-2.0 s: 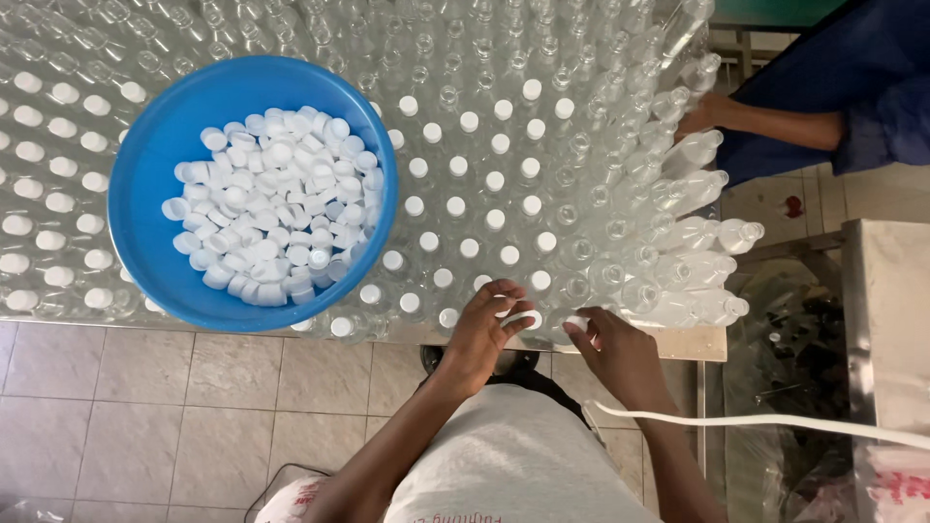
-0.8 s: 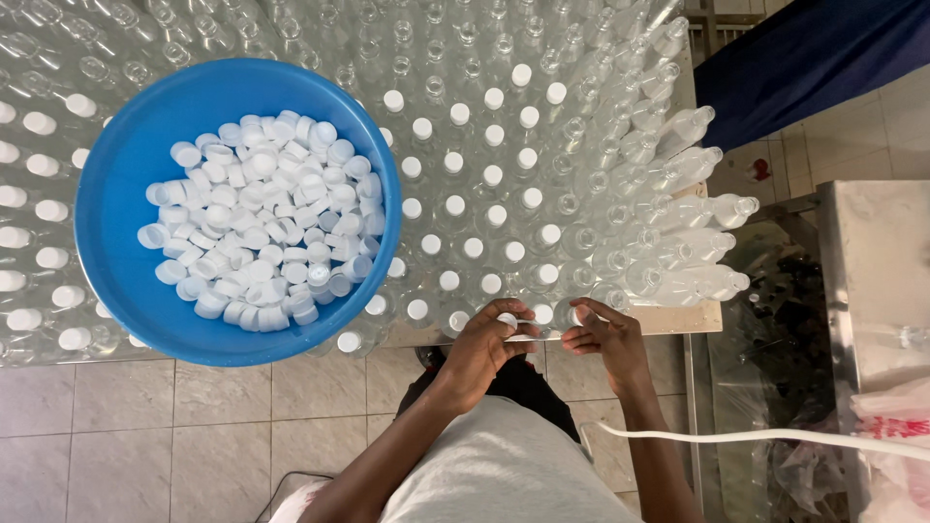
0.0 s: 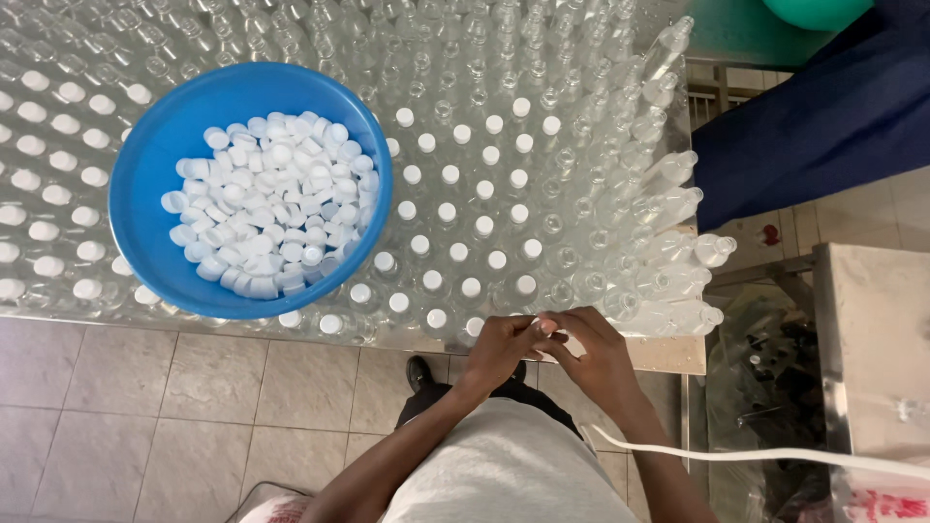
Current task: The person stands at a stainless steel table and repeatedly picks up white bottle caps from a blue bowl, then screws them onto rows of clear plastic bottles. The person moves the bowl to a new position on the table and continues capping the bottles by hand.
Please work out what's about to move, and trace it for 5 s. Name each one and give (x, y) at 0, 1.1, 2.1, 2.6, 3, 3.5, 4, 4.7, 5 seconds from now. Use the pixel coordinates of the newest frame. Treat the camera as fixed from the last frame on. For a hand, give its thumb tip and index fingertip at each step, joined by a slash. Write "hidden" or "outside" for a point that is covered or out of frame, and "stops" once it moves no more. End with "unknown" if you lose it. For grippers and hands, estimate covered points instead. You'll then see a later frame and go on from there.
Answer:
white bottle cap: (541, 327) (561, 292) (561, 294) (561, 294) (563, 294) (565, 285) (564, 293) stops
left hand: (554, 320)/(557, 314) (238, 304)/(245, 290) (251, 274)/(261, 263) (316, 191)/(316, 156) (324, 182)/(329, 162) (324, 170)/(322, 153) (323, 172)/(322, 151) (349, 183)/(322, 130) (347, 188)/(335, 145)
right hand: (537, 341)/(545, 315) (561, 291)/(556, 284) (558, 297)/(549, 286) (557, 292)/(551, 286) (558, 290)/(551, 279) (562, 295)/(559, 280) (557, 311)/(551, 283) (556, 292)/(553, 283) (552, 295)/(551, 282)

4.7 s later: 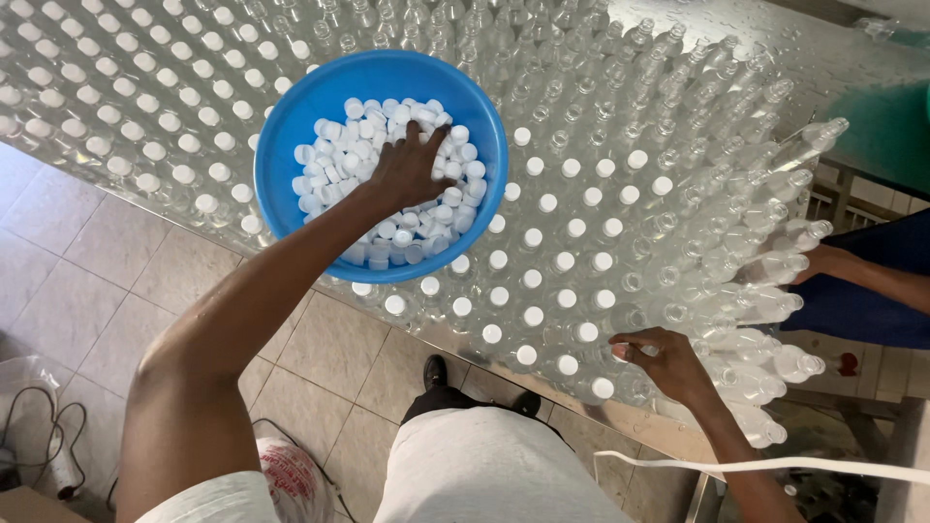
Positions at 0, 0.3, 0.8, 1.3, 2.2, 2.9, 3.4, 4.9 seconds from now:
handful of white caps: hidden hidden (364, 129) (401, 166) (518, 299) (479, 342) (523, 349) (503, 356)
white bottle cap: hidden hidden hidden hidden (662, 319) (639, 318) (636, 314) (654, 333)
left hand: (453, 181)/(447, 126) (450, 185)/(453, 143) (379, 120)/(376, 127) (395, 140)/(404, 147) (534, 273)/(549, 284) (489, 315)/(495, 324) (538, 324)/(531, 332) (520, 323)/(518, 333)
right hand: (615, 348)/(613, 338) (611, 350)/(612, 336) (616, 347)/(615, 333) (609, 315)/(614, 287) (653, 329)/(660, 303) (630, 322)/(631, 311) (635, 312)/(624, 307) (624, 278)/(620, 276)

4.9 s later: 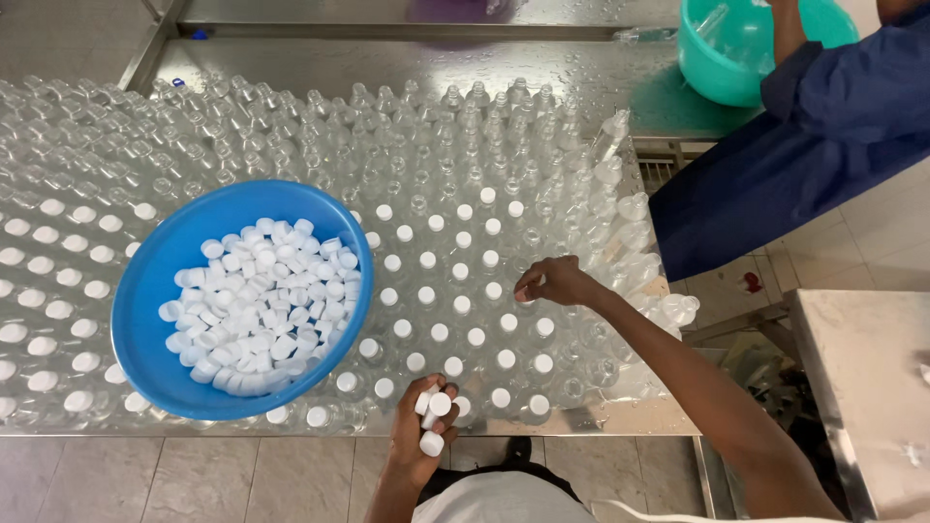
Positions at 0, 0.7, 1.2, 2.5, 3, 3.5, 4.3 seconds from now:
handful of white caps: (433, 415) (476, 398) (467, 396) (438, 398) (433, 366) (442, 374) (460, 392)
white bottle cap: hidden hidden (542, 295) (525, 263) stops
white bottle cap: hidden hidden hidden hidden hidden (445, 396) (536, 233)
left hand: (436, 377)/(439, 387) (485, 358)/(508, 364) (464, 351)/(490, 353) (438, 358)/(446, 366) (424, 332)/(436, 340) (442, 345)/(441, 363) (441, 361)/(453, 379)
right hand: (520, 296)/(517, 295) (498, 340)/(483, 332) (538, 315)/(534, 284) (518, 258)/(519, 260) (463, 364)/(450, 334) (447, 412)/(436, 386) (531, 240)/(534, 235)

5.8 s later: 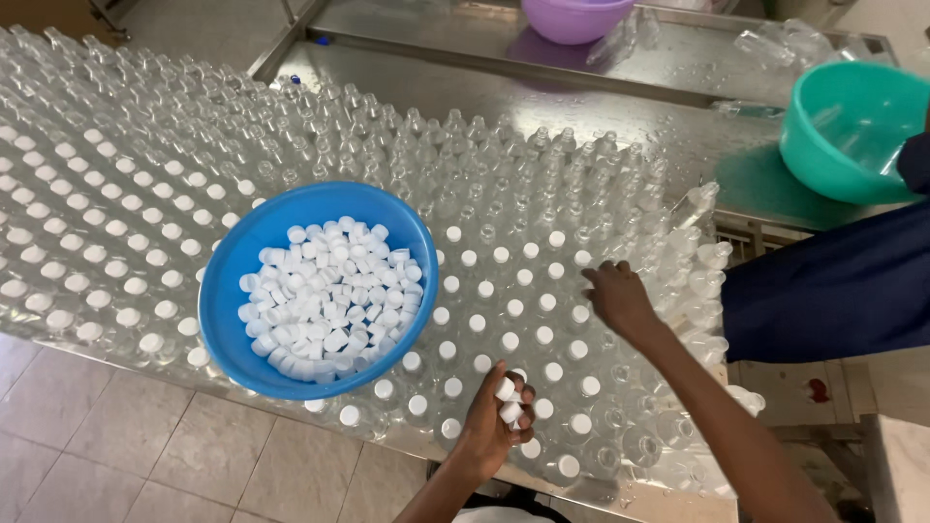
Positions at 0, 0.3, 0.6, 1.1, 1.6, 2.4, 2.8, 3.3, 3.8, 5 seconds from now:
handful of white caps: (509, 401) (532, 417) (531, 422) (512, 430) (524, 410) (523, 383) (533, 372) (530, 361) (473, 399) (511, 386)
white bottle cap: hidden (531, 395) (585, 319) (615, 260) stops
white bottle cap: hidden hidden hidden hidden hidden (526, 358) (539, 348) (573, 276) (583, 229) (584, 232)
left hand: (505, 361)/(514, 392) (513, 364)/(552, 384) (539, 392)/(548, 391) (517, 398)/(526, 390) (534, 385)/(542, 386) (515, 338)/(535, 336) (527, 324)/(544, 326) (534, 323)/(538, 324) (479, 380)/(483, 364) (493, 349)/(521, 358)
right hand: (587, 292)/(584, 272) (535, 407)/(523, 394) (582, 333)/(579, 313) (609, 265)/(612, 254) (608, 257)/(608, 258) (548, 359)/(531, 351) (543, 338)/(541, 339) (571, 288)/(568, 262) (578, 231)/(581, 224) (531, 361)/(515, 340)

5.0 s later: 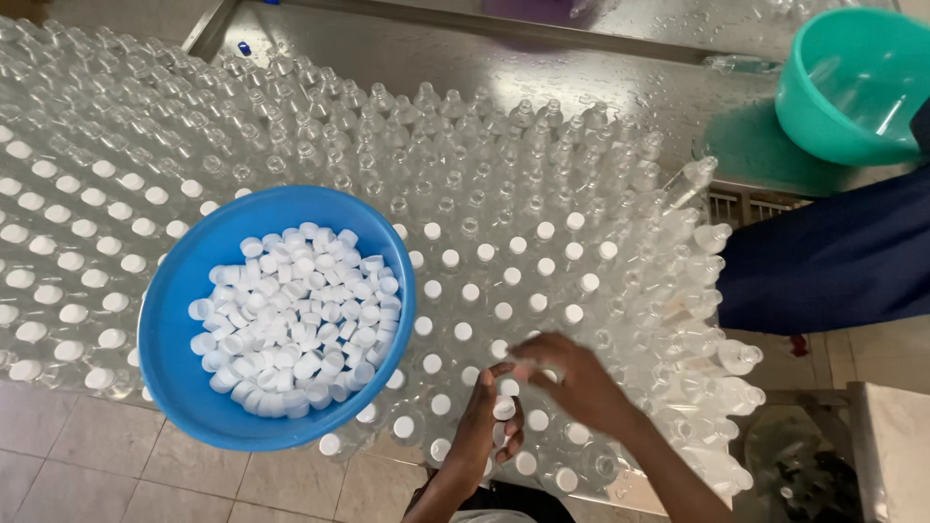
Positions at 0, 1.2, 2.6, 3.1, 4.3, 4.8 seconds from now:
white bottle cap: (509, 388) (625, 221) stops
white bottle cap: (503, 410) (469, 458) (550, 408) (622, 288) (641, 246) (641, 255)
left hand: (483, 369)/(514, 372) (473, 414)/(482, 403) (548, 405)/(541, 361) (523, 408)/(533, 377) (239, 303)/(239, 282) (331, 343)/(316, 275)
right hand: (524, 376)/(507, 353) (618, 227)/(614, 209) (549, 421)/(543, 405) (619, 297)/(613, 275) (642, 243)/(631, 243) (658, 341)/(666, 295)

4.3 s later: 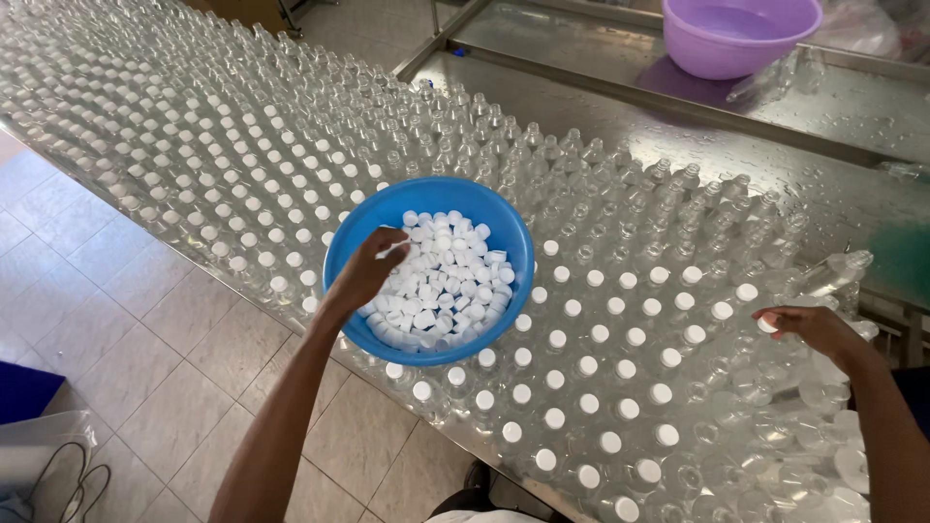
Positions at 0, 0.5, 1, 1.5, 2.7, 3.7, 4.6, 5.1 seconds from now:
handful of white caps: hidden hidden hidden (434, 277) (404, 254) (411, 265) (420, 275) (422, 286)
left hand: (406, 248)/(407, 236) (447, 315)/(450, 258) (441, 316)/(449, 275) (445, 297)/(443, 260) (411, 221)/(411, 232) (401, 245)/(418, 253) (410, 255)/(430, 256) (418, 254)/(429, 257)
right hand: (770, 318)/(756, 317) (771, 392)/(790, 354) (833, 511)/(849, 490) (796, 509)/(809, 486) (862, 439)/(812, 408) (415, 291)/(405, 256) (418, 289)/(409, 263) (444, 287)/(440, 263)

